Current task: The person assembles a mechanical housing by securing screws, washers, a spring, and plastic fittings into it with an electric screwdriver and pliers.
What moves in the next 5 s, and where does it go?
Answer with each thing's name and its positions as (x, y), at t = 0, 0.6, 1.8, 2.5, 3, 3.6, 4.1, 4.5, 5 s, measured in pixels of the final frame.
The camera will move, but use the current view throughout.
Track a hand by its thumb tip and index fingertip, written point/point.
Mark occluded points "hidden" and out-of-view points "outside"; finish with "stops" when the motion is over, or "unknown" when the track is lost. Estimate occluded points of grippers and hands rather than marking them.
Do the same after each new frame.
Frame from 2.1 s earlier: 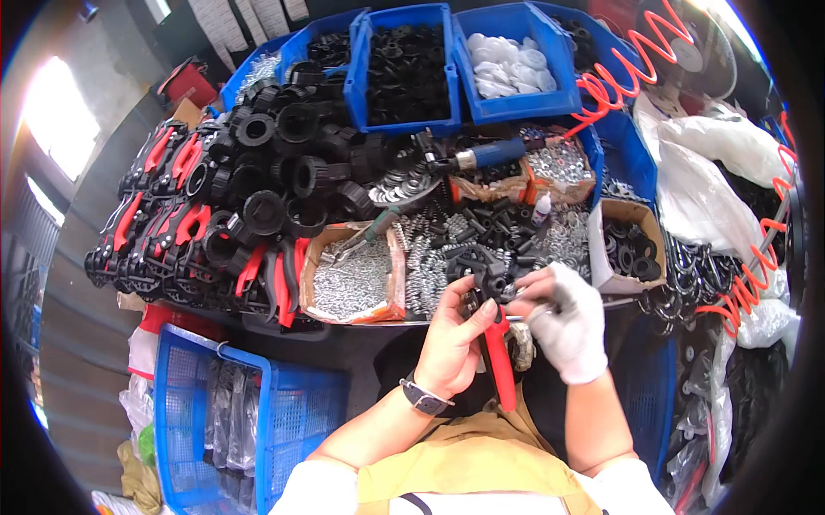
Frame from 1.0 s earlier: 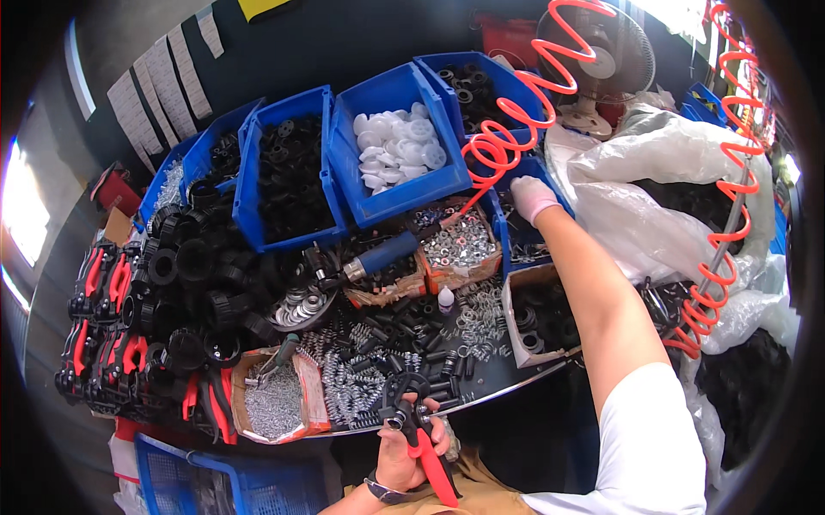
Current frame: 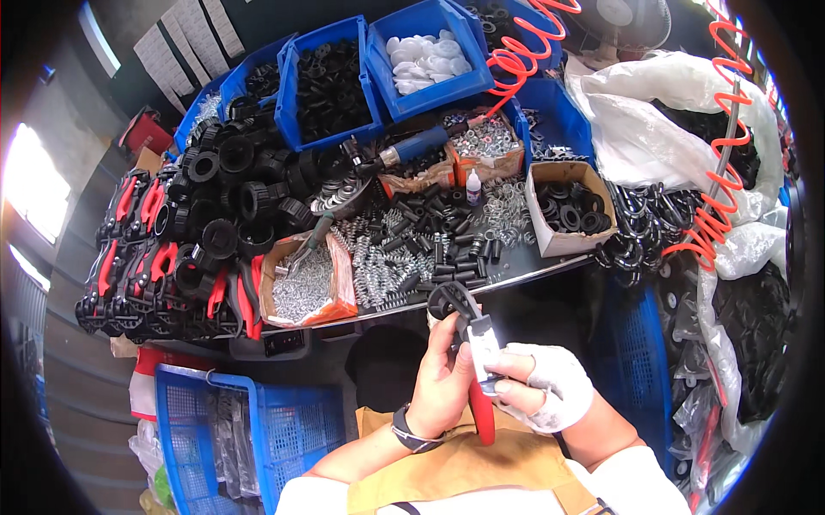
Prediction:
black housing with red trigger handle: (467, 328) (503, 390) (498, 292) (292, 231) (263, 317) (321, 277) (461, 182) (468, 281) (468, 351)
small metal plate: (485, 350) (523, 387) (500, 297) (307, 264) hidden hidden (472, 271) (483, 336) hidden
long metal rod: hidden hidden (690, 296) (449, 298) (343, 382) (372, 381) (482, 375) (485, 395) hidden
left hand: (470, 345)/(463, 307) (513, 396)/(531, 351) (499, 302)/(498, 265) (309, 278)/(266, 231) (234, 351)/(241, 328) (322, 324)/(287, 283) (451, 264)/(429, 237) (449, 335)/(443, 320) (490, 438)/(508, 424)
right hand: (493, 400)/(489, 385) (534, 390)/(534, 370) unknown

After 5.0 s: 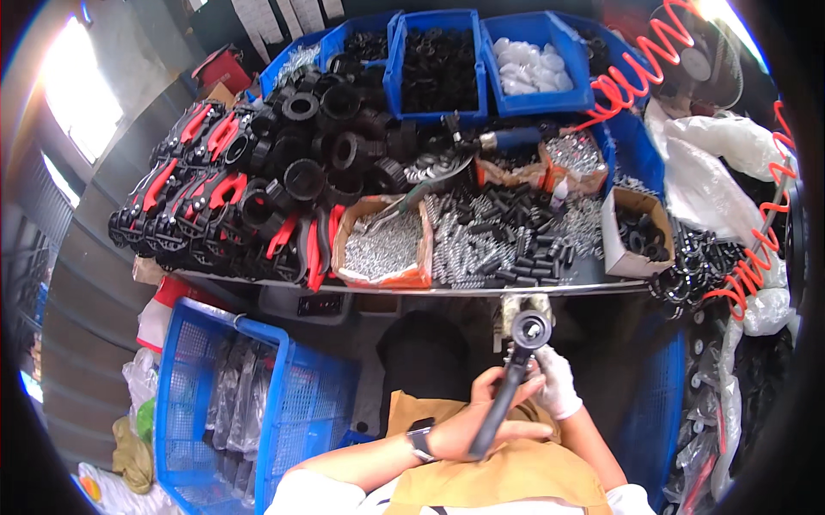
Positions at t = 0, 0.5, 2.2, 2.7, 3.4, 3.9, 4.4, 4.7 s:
black ribbed ring cap: hidden hidden (410, 91) (439, 109) (459, 352) (450, 316) (535, 307) (536, 309)
black flat ring washer: hidden hidden hidden hidden (641, 245) (532, 315) hidden hidden
left hand: (526, 435)/(552, 421) (537, 399)/(557, 383) (408, 86)/(400, 96) (396, 99)/(422, 104) (428, 334)/(451, 345) (453, 320)/(441, 308) (547, 336)/(529, 271) (545, 338)/(538, 279)
right hand: (528, 359)/(524, 349) (537, 247)/(544, 240) (521, 235)/(517, 220) (530, 221)/(515, 199) (639, 248)/(650, 249) (543, 312)/(554, 313) (573, 280)/(584, 286) (571, 272)/(580, 279)

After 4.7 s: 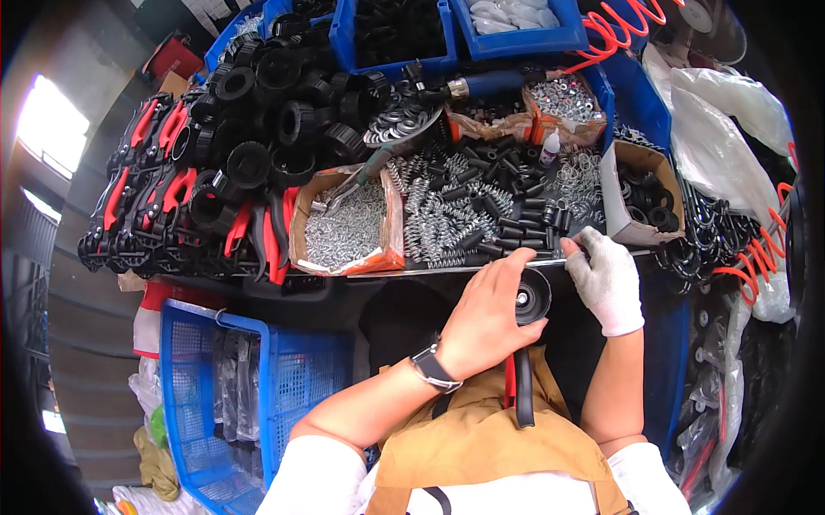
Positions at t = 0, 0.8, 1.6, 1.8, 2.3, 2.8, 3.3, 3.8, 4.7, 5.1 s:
small glue bottle: (550, 147) (561, 177) (605, 217) (574, 246) (556, 320) (552, 334) stops
black threaded plug: hidden hidden outside (441, 177) (519, 338) (514, 348) (518, 343) (506, 333) stops
left hand: (538, 325)/(528, 258) (385, 24)/(358, 17) outside (418, 161)/(426, 150) (521, 363)/(504, 310) (521, 371)/(501, 330) (523, 367)/(508, 332) (516, 353)/(491, 315) (508, 342)/(499, 326) (508, 337)/(497, 323)
right hand: (567, 246)/(578, 252) (556, 185)/(570, 172) (609, 216)/(605, 191) (560, 253)/(574, 225) (568, 311)/(567, 294) (567, 331)/(563, 324) (566, 329)/(562, 327) stops

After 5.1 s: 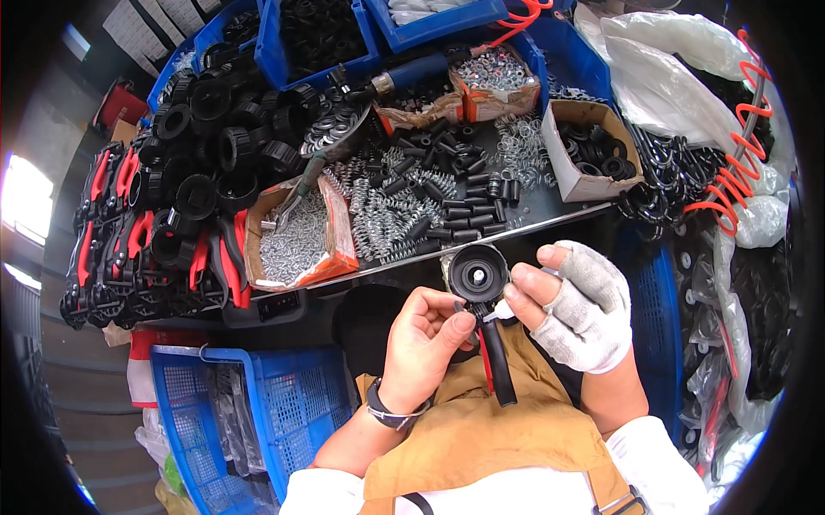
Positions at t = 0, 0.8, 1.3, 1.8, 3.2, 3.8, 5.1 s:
black housing with red trigger handle: (483, 306) (483, 306) (483, 306) (484, 312) (482, 311) (467, 315) (479, 305)
small glue bottle: (509, 306) (482, 112) (481, 117) stops
black threaded plug: (468, 315) (446, 278) (468, 279) (485, 280) (485, 285) (483, 283) (484, 273)
blue powered screwdriver: (412, 72) (412, 72) (426, 76) (591, 286) (581, 280) (608, 275) (464, 188)
left hand: (467, 315)/(459, 303) (458, 296)/(448, 253) (500, 282)/(499, 263) (504, 305)/(476, 260) (520, 293)/(461, 267) (501, 315)/(470, 246) (521, 286)/(483, 222)
right hand: (528, 299)/(519, 299) (480, 119)/(497, 102) (413, 92)/(401, 74) (580, 323)/(573, 275) (555, 306)/(561, 271) (575, 313)/(579, 265) (444, 193)/(419, 159)

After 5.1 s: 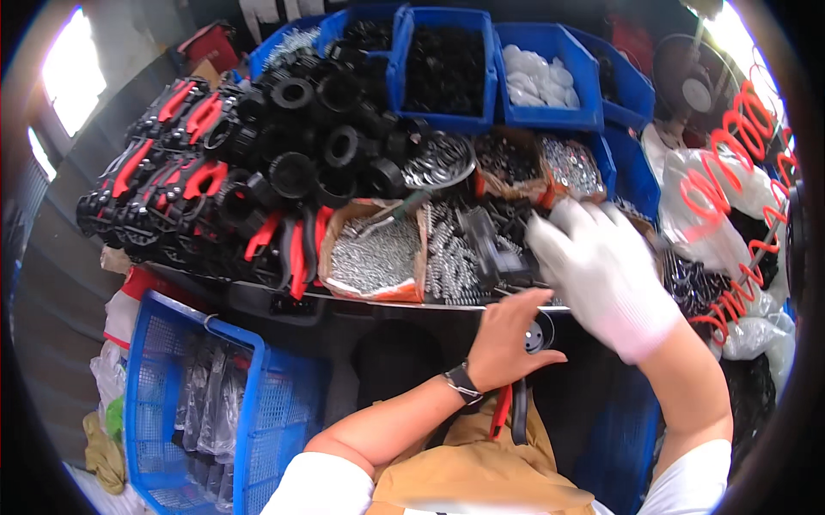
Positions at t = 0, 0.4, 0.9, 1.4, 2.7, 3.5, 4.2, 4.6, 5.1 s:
black ribbed ring cap: (534, 332) (551, 338) (536, 334) stops
blue powered screwdriver: (548, 264) (534, 153) (518, 154) stops
large silver washer: hidden hidden hidden hidden hidden (507, 297) (511, 343) stops
left hand: (558, 354)/(548, 295) (567, 351)/(568, 306) (552, 342)/(552, 310) (560, 176)/(553, 142) (440, 153)/(437, 155) (494, 305)/(493, 302) (499, 347)/(497, 346) (502, 349)/(496, 345) (502, 345)/(500, 335)
right hand: (549, 265)/(545, 234) (522, 162)/(515, 138) (503, 377)/(503, 370) (585, 262)/(593, 264) (552, 338)/(559, 332) (551, 337)/(550, 328) (644, 327)/(590, 329) (593, 308)/(566, 313) (561, 318)/(560, 324)

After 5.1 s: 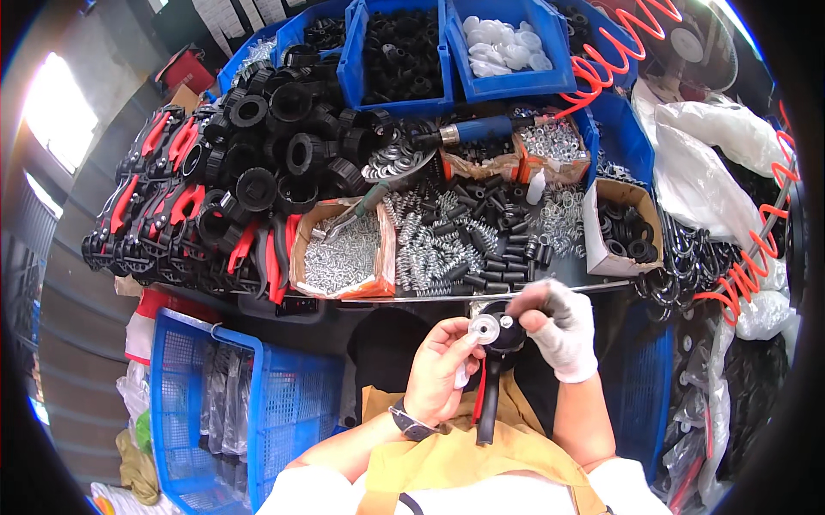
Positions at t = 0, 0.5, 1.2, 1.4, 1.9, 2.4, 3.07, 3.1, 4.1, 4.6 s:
black housing with red trigger handle: (496, 353) (496, 353) (496, 353) (496, 353) (496, 352) (502, 353) (496, 360) (496, 358) (552, 268) (457, 262)
small metal plate: hidden hidden hidden hidden hidden hidden hidden hidden (591, 336) (504, 300)
long metal rod: hidden hidden hidden hidden hidden hidden hidden hidden (427, 101) (343, 180)
black ribbed ring cap: (503, 328) (503, 328) (503, 328) (503, 330) (503, 333) (509, 333) (510, 334) (511, 334) (529, 228) (396, 215)
large silver washer: (483, 328) (484, 326) (505, 322) hidden hidden hidden hidden hidden hidden hidden
white plastic piston disc: (462, 375) (462, 372) (413, 321) (528, 321) (506, 321) (513, 320) (517, 313) (517, 313) outside (178, 55)
left hand: (470, 336)/(469, 325) (472, 335)/(472, 325) (449, 335)/(413, 297) (537, 338)/(538, 302) (526, 348)/(490, 280) (515, 339)/(482, 270) (526, 335)/(501, 274) (528, 335)/(507, 271) (557, 350)/(520, 324) (486, 324)/(477, 292)
right hand: (525, 305)/(528, 311) (521, 308)/(522, 318) (551, 143)/(552, 135) (562, 135)/(560, 129) (528, 346)/(514, 324) (513, 365)/(518, 315) (510, 325)/(515, 304) (509, 324)/(516, 302) (592, 348)/(577, 343) (662, 338)/(660, 308)

